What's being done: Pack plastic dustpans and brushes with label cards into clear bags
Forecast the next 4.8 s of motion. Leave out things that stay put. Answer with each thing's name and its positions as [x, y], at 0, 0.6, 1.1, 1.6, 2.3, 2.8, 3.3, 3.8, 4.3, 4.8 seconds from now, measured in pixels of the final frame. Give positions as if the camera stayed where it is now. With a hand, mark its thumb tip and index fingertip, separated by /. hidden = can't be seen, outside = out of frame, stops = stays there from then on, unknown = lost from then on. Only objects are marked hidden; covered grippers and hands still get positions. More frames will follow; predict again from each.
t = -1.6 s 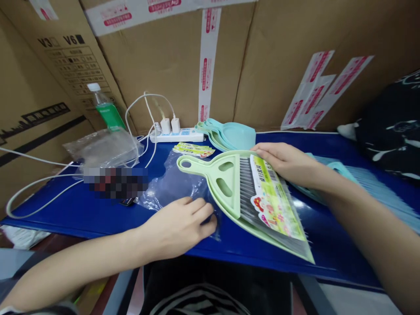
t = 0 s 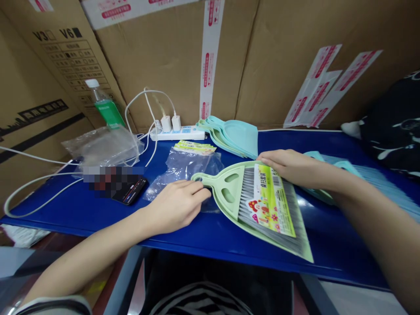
green dustpan and brush set with label card: [253, 198] [242, 192] [236, 194] [228, 193] [229, 193] [226, 192] [224, 190] [222, 188] [218, 187] [215, 188]
clear plastic bag: [185, 175] [191, 182] [194, 193] [191, 193] [193, 195] [197, 196] [205, 193] [214, 193] [222, 194] [226, 196]
left hand: [201, 198]/[205, 201] [219, 225]/[214, 219] [165, 169]/[171, 171] [176, 177]/[178, 183] [177, 179]/[179, 180] [175, 178]/[174, 182] [173, 177]/[172, 184] [172, 176]/[169, 184] [171, 176]/[169, 182] [168, 171]/[166, 175]
right hand: [255, 158]/[265, 173] [252, 158]/[256, 172] [247, 161]/[248, 173] [244, 161]/[238, 167] [234, 167]/[227, 174] [236, 166]/[225, 165] [240, 175]/[227, 153] [239, 173]/[228, 154] [241, 173]/[233, 155] [246, 180]/[232, 159]

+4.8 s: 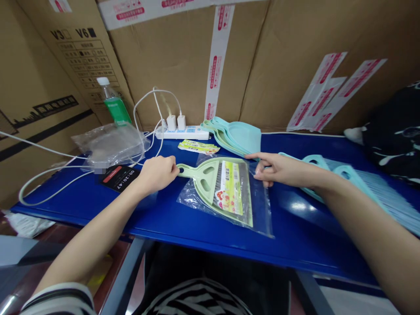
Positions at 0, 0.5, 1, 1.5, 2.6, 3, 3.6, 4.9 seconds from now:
clear plastic bag: [228, 194] [231, 199] [238, 204] [238, 202] [227, 194] [227, 195] [226, 187] [226, 186]
left hand: [173, 168]/[170, 172] [173, 165]/[172, 167] [211, 222]/[211, 210] [206, 205]/[206, 209] [202, 195]/[207, 199] [190, 241]/[212, 220] [197, 206]/[201, 213] [206, 196]/[202, 203]
right hand: [248, 179]/[235, 159] [254, 187]/[236, 166] [255, 179]/[243, 173] [268, 184]/[262, 184] [258, 199]/[267, 202] [270, 215]/[258, 204] [259, 223]/[259, 211] [241, 201]/[253, 209]

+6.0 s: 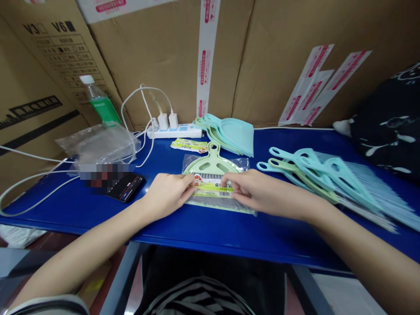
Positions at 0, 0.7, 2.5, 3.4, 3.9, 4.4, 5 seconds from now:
left hand: [194, 187]/[188, 189] [191, 190]/[186, 197] [188, 192]/[205, 195] [180, 190]/[180, 197] [181, 189]/[181, 188] [180, 189]/[181, 187] [179, 187]/[181, 186]
right hand: [233, 192]/[223, 192] [234, 191]/[224, 193] [242, 194]/[226, 203] [245, 188]/[254, 202] [248, 191]/[249, 194] [251, 190]/[244, 187] [251, 190]/[244, 188]

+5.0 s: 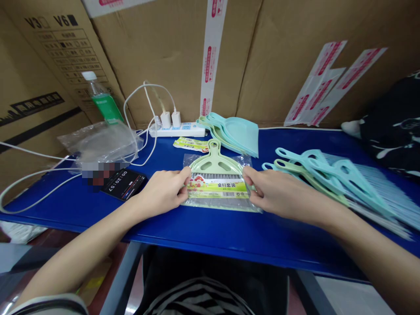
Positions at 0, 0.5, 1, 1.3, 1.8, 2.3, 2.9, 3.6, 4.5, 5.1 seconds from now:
light blue hand brush: [320, 164] [320, 164] [320, 164] [320, 164] [320, 164] [320, 164] [320, 164] [320, 164] [329, 172] [325, 174]
left hand: [181, 187]/[184, 186] [182, 186]/[183, 186] [181, 187]/[183, 188] [182, 187]/[183, 189] [182, 189]/[183, 188] [182, 186]/[180, 190] [201, 200]/[209, 198] [196, 184]/[194, 184] [188, 195]/[192, 202] [208, 212]/[206, 212]
right hand: [256, 191]/[249, 189] [258, 191]/[254, 189] [256, 193]/[253, 193] [257, 192]/[253, 193] [256, 192]/[255, 191] [251, 183]/[260, 188] [232, 185]/[235, 190] [236, 181]/[239, 177] [276, 166]/[276, 151] [278, 168]/[275, 164]

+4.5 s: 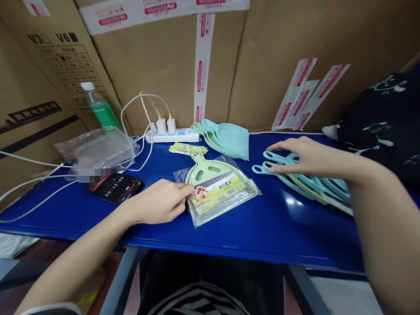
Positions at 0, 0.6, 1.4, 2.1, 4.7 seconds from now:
green dustpan and brush set with label card: [214, 184] [212, 184] [206, 179] [196, 170] hidden
clear plastic bag: [217, 189] [216, 188] [210, 185] [202, 176] hidden
left hand: [183, 198]/[186, 204] [202, 213]/[200, 214] [206, 210]/[203, 217] [200, 198]/[203, 205] [193, 197]/[195, 197]
right hand: [263, 168]/[264, 154] [265, 170]/[263, 167] [249, 182]/[239, 149] [213, 182]/[215, 168] unknown

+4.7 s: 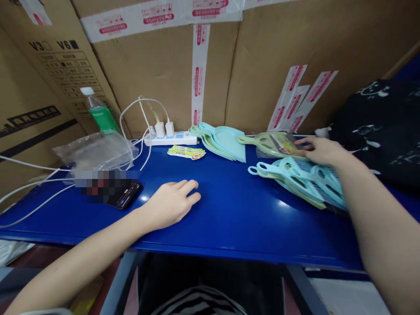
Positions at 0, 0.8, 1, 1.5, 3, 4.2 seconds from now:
light blue dustpan: [228, 140] [228, 140] [228, 140] [228, 140] [233, 139] [211, 187]
light blue hand brush: [297, 174] [297, 174] [297, 174] [297, 174] [317, 172] [277, 184]
left hand: [191, 199]/[193, 199] [191, 200]/[193, 200] [190, 200]/[193, 199] [191, 200]/[193, 199] [222, 147]/[221, 152] [213, 215]/[215, 213]

